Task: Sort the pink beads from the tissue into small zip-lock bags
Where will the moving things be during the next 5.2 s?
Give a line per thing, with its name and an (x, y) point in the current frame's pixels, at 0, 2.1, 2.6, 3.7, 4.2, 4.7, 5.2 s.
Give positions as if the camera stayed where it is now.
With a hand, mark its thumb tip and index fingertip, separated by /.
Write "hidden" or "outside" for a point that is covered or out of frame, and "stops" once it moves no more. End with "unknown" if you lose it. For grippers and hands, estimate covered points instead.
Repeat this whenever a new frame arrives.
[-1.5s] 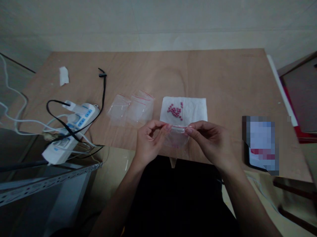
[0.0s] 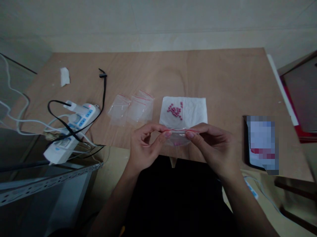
small clear zip-lock bag: (177, 138) (214, 106) hidden (214, 105) stops
small clear zip-lock bag: (141, 109) (141, 109) (141, 109) (185, 117) (192, 124) (187, 116) (183, 134)
left hand: (171, 131)/(169, 134) (143, 111)/(132, 103) (137, 109)/(134, 105) (191, 126)/(187, 126) (214, 125)/(211, 131) (194, 125)/(194, 139) (189, 138)/(191, 128)
right hand: (185, 133)/(186, 135) (226, 93)/(229, 86) (198, 108)/(199, 103) (202, 128)/(194, 122) (213, 135)/(204, 126) (205, 121)/(194, 121) (187, 136)/(188, 136)

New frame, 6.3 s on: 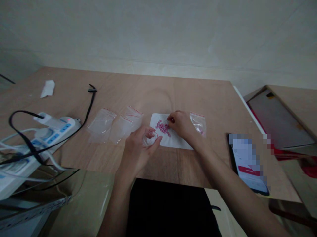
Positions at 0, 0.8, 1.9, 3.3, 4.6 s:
small clear zip-lock bag: (150, 138) (160, 132) (173, 136) (180, 140) (194, 120)
pinch of pink beads: (169, 124) (169, 120) (177, 143) hidden hidden
left hand: (159, 137)/(155, 133) (169, 134)/(161, 129) (169, 127)/(167, 128) (179, 133)/(182, 135) (131, 126)/(124, 121)
right hand: (171, 121)/(167, 121) (172, 120)/(168, 119) (177, 128)/(180, 121) (183, 134)/(182, 134) (186, 114)/(185, 111)

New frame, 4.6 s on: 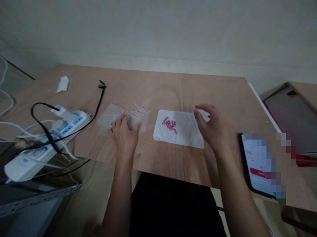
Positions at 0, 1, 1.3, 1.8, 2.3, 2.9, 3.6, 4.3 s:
small clear zip-lock bag: (134, 120) (169, 130) (167, 130) (170, 133) (156, 129) (163, 130) (164, 133) (159, 129)
left hand: (138, 121)/(132, 116) (160, 120)/(163, 128) (165, 121)/(170, 127) (176, 139)/(173, 123) (171, 132)/(156, 122) (171, 134)/(164, 126) (172, 134)/(169, 127) (171, 131)/(161, 126)
right hand: (195, 111)/(193, 108) (173, 126)/(172, 128) (173, 133)/(168, 137) (166, 139)/(168, 132) (174, 130)/(173, 128) (175, 124)/(169, 126) (168, 127)/(160, 121) (177, 122)/(173, 121)

